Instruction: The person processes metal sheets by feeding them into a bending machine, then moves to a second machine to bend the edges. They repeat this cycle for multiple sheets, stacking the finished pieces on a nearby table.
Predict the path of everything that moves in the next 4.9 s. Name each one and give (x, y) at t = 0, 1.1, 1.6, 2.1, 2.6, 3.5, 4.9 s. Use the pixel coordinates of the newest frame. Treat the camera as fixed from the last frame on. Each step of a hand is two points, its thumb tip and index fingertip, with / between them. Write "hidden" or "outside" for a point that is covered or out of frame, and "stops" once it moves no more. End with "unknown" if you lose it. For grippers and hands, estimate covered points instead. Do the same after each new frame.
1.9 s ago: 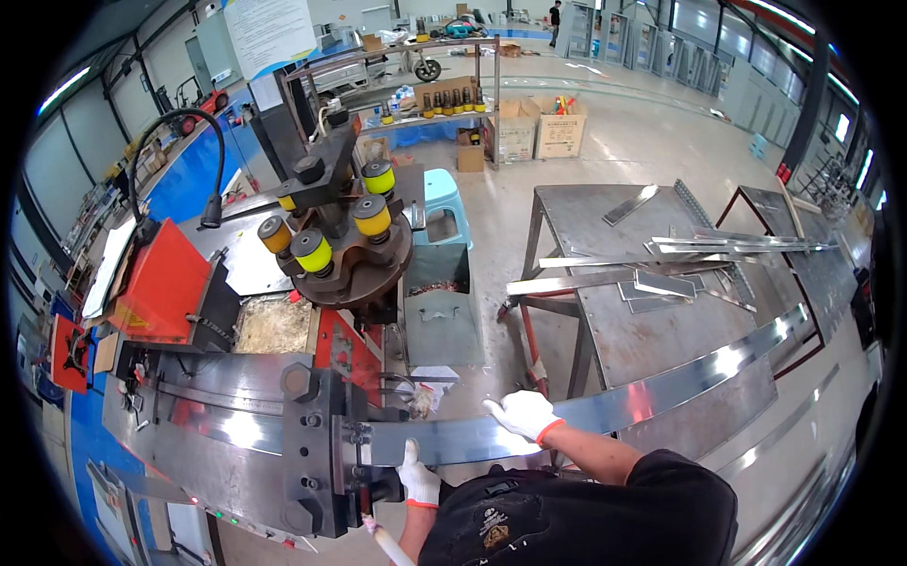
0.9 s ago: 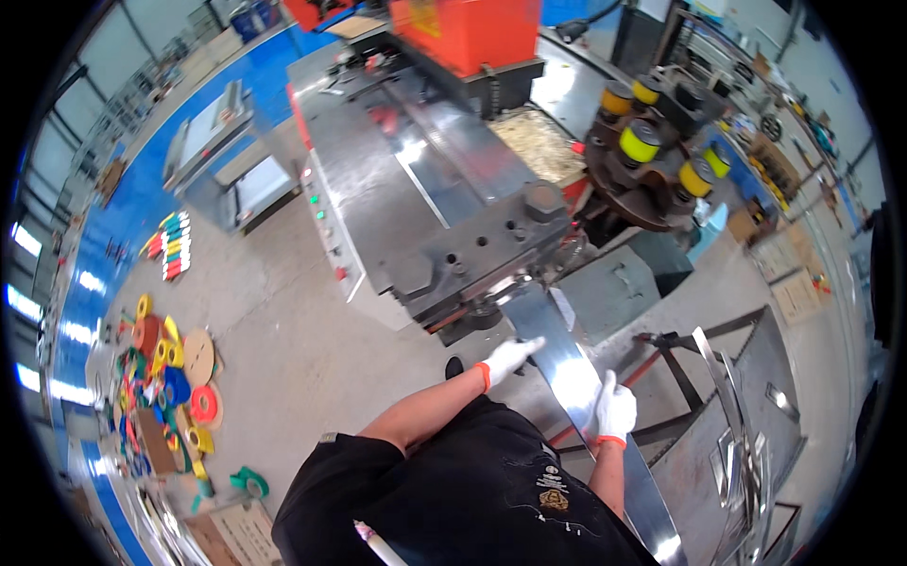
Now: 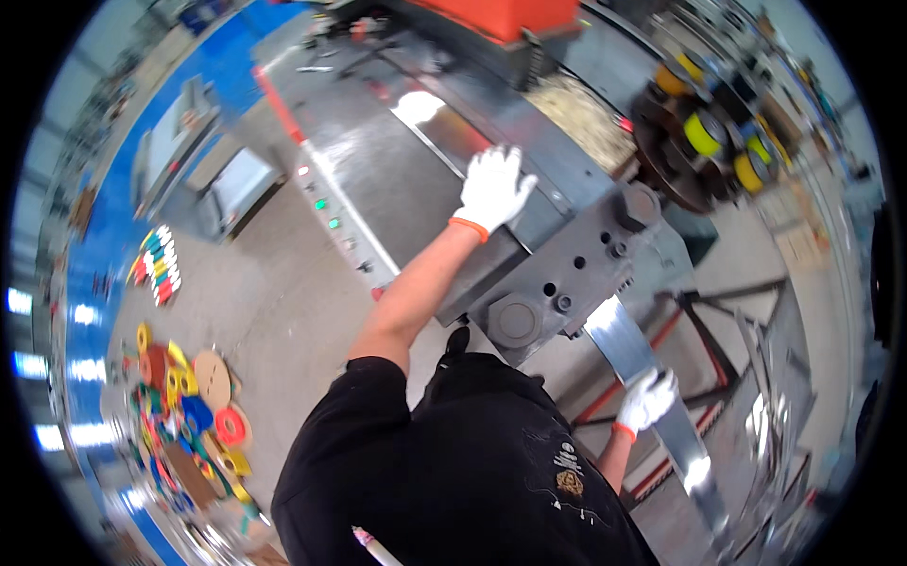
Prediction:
long metal strip: (659, 403) (675, 461) stops
shorter flat metal strip: (475, 153) (470, 142) (458, 152) (433, 173) (428, 155) (383, 148) (383, 148)
white marker pen: (315, 68) (315, 68) (315, 68) (315, 68) (315, 68) (315, 68) (301, 122)
left hand: (533, 179)/(517, 149) (551, 218)/(563, 213) (495, 170)/(489, 152) (461, 156)/(455, 131) (431, 127)/(430, 104) (346, 83)/(343, 66) (291, 104)/(286, 116)
right hand: (657, 372)/(672, 372) (486, 455)/(482, 462) (470, 453)/(464, 456) (450, 450)/(449, 453) (408, 439)/(398, 437) (349, 189)/(344, 193) (313, 115)/(313, 115)

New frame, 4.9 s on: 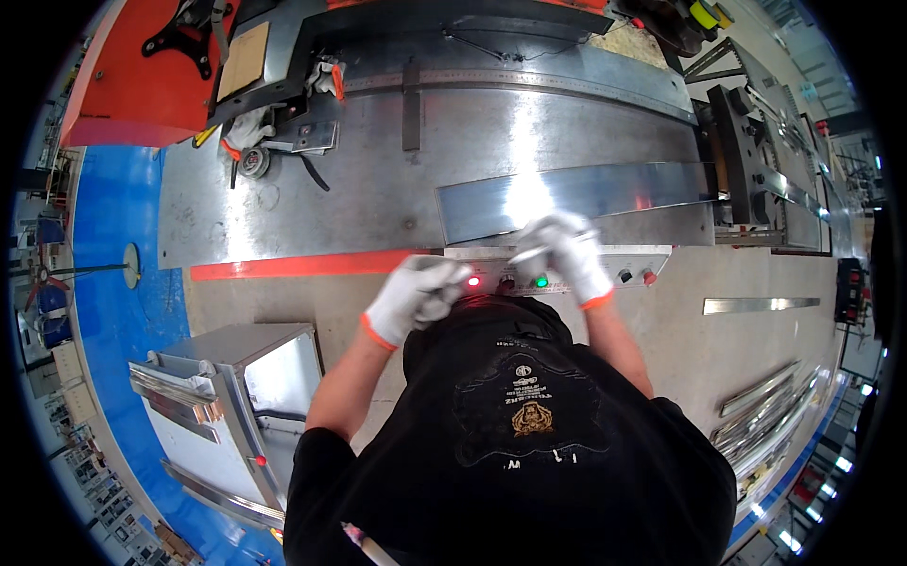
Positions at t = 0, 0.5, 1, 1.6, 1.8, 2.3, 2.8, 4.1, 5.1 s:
shorter flat metal strip: (581, 191) (581, 191) (581, 191) (581, 191) (581, 191) (581, 191) (596, 190) (598, 204) (576, 190)
white marker pen: (530, 255) (619, 199) (567, 208) (489, 236) (432, 247) (338, 143) stops
lit cigarette: hidden hidden hidden hidden hidden hidden (449, 552) hidden (670, 315)
left hand: (453, 258)/(455, 277) (382, 212)/(389, 211) (439, 225)/(443, 211) (457, 254)/(462, 252) (420, 247)/(430, 245) (369, 231)/(360, 199) (464, 251)/(461, 188) (465, 279)/(474, 220) (399, 263)/(400, 203)
right hand: (546, 233)/(528, 234) (601, 181)/(601, 183) (559, 184)/(531, 196) (482, 214)/(460, 218) (448, 220)/(444, 215) (546, 235)/(525, 240) (677, 556)/outside (637, 368)/(640, 362) (672, 310)/(670, 306)

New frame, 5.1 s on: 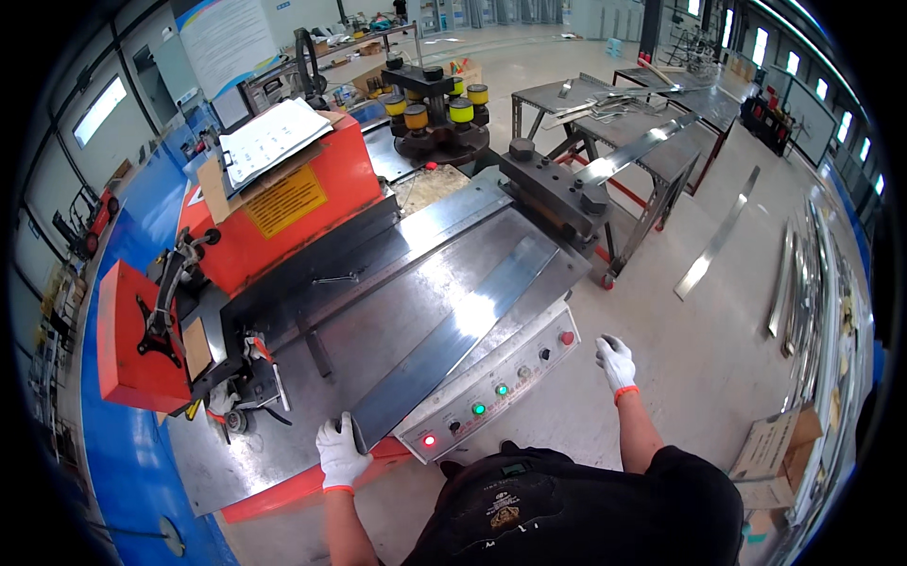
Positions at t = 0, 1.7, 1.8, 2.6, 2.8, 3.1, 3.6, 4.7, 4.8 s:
shorter flat metal strip: (461, 328) (442, 354) stops
lit cigarette: (605, 344) (548, 319) (545, 319) (413, 371) (443, 375) hidden hidden (414, 411) (414, 415)
left hand: (368, 453)/(343, 413) outside/(175, 563) outside/(172, 565) unknown
right hand: (600, 340)/(601, 338) (550, 325)/(546, 314) (547, 325)/(542, 312) (443, 406)/(404, 375) (468, 408)/(439, 381) (469, 410)/(438, 387) (441, 411)/(422, 384) (441, 424)/(409, 407) (438, 427)/(409, 407)

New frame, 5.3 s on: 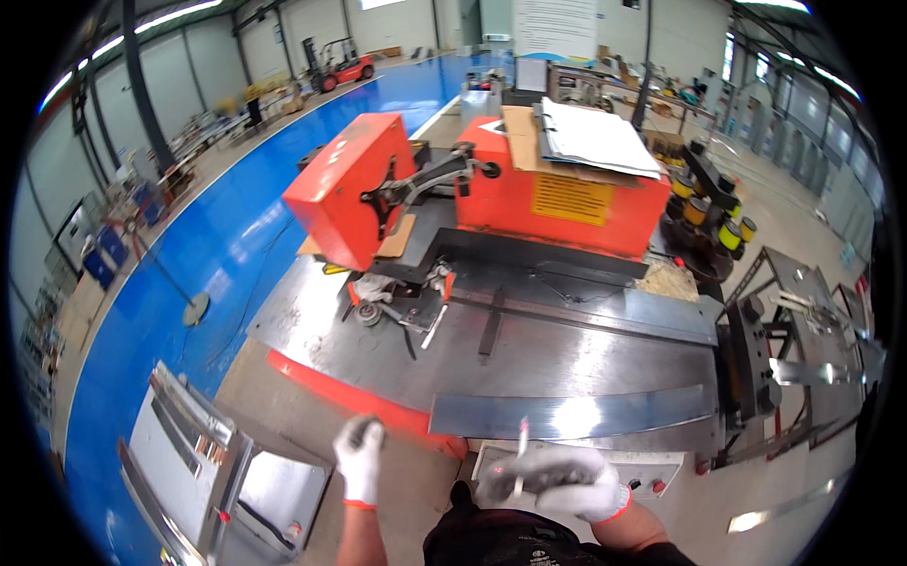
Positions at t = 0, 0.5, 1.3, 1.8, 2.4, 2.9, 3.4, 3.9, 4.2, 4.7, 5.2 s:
shorter flat metal strip: (570, 416) (570, 416) (567, 423) (524, 492) (350, 540) (230, 553) (190, 525) (168, 497) (182, 505) hidden hidden
left hand: (374, 430)/(371, 420) (442, 457)/(444, 455) (457, 424)/(461, 427) (395, 533)/(403, 530) outside outside outside (231, 555)/(236, 554) (233, 552)/(241, 552) outside (504, 563)/outside
right hand: (538, 508)/(498, 473) outside (580, 443)/(560, 447) (575, 468)/(566, 468) (335, 533)/(328, 533) outside (215, 535)/(226, 535) (256, 500)/(267, 502) (312, 532)/(322, 530) outside outside

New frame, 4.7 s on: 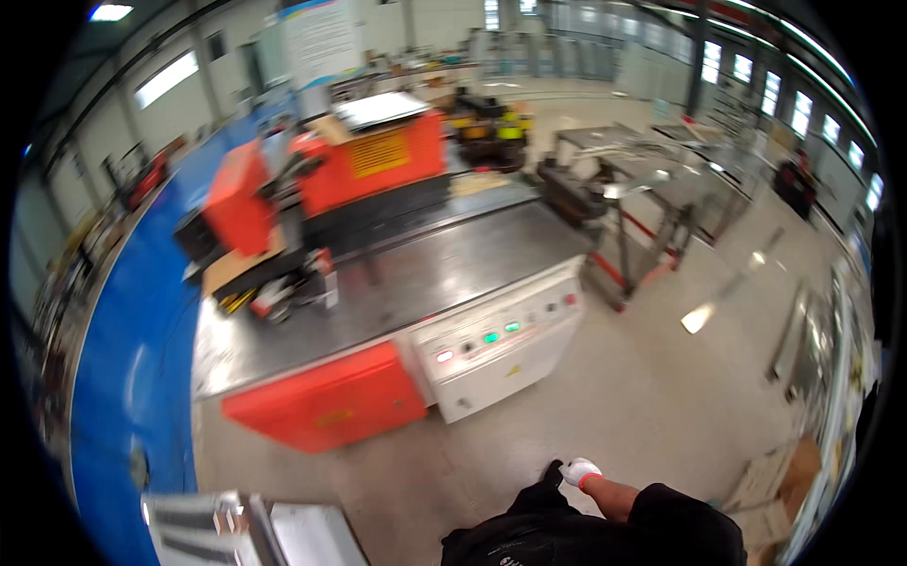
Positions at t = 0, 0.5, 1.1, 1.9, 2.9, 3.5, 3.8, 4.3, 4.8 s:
long metal strip: (645, 181) (645, 181) (645, 181) (623, 197) (604, 197) (597, 210) stops
left hand: (427, 546)/(430, 549) (527, 434)/(528, 441) (634, 280)/(628, 286) (605, 209)/(606, 215) (595, 211)/(593, 219) (596, 198)/(597, 207) (584, 204)/(583, 213) (581, 208)/(577, 216) (586, 202)/(584, 212)
right hand: (561, 469)/(570, 470) (649, 452)/(646, 468) (652, 295)/(648, 301) (622, 187)/(628, 193) (577, 191)/(586, 199) (619, 179)/(629, 187) (606, 183)/(615, 189) stops

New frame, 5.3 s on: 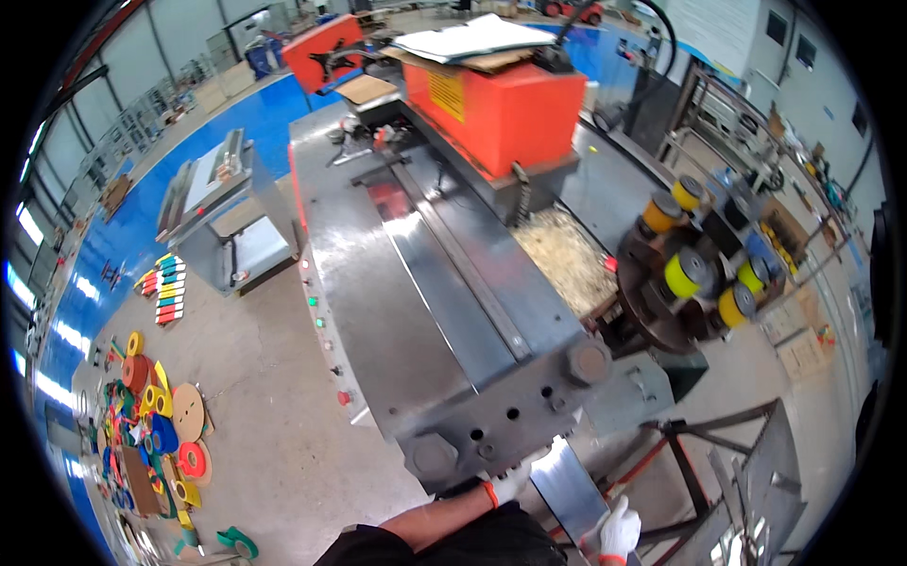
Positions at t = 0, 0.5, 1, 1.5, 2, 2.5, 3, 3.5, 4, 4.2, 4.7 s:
long metal strip: (560, 475) (552, 455) (540, 440) (544, 451) (545, 467) (541, 450) (548, 441) (559, 471) (605, 550) (618, 560) (618, 560)
left hand: (542, 450)/(544, 450) (562, 461)/(552, 462) (561, 457)/(558, 456) (551, 458)/(543, 460) (547, 455)/(544, 446) (553, 459)/(547, 455) (510, 508)/(518, 497) (521, 350)/(520, 321) (521, 341)/(523, 313) (515, 347)/(528, 330) (501, 359)/(513, 341)
right hand: (624, 494)/(617, 517) (617, 483)/(608, 505) (604, 488)/(604, 495) (607, 482)/(601, 501) (599, 482)/(591, 499) (605, 482)/(600, 499) (609, 481)/(606, 497) (570, 510)/(589, 507) (457, 549)/(460, 551) (427, 549)/(428, 551) (376, 550)/(373, 552)

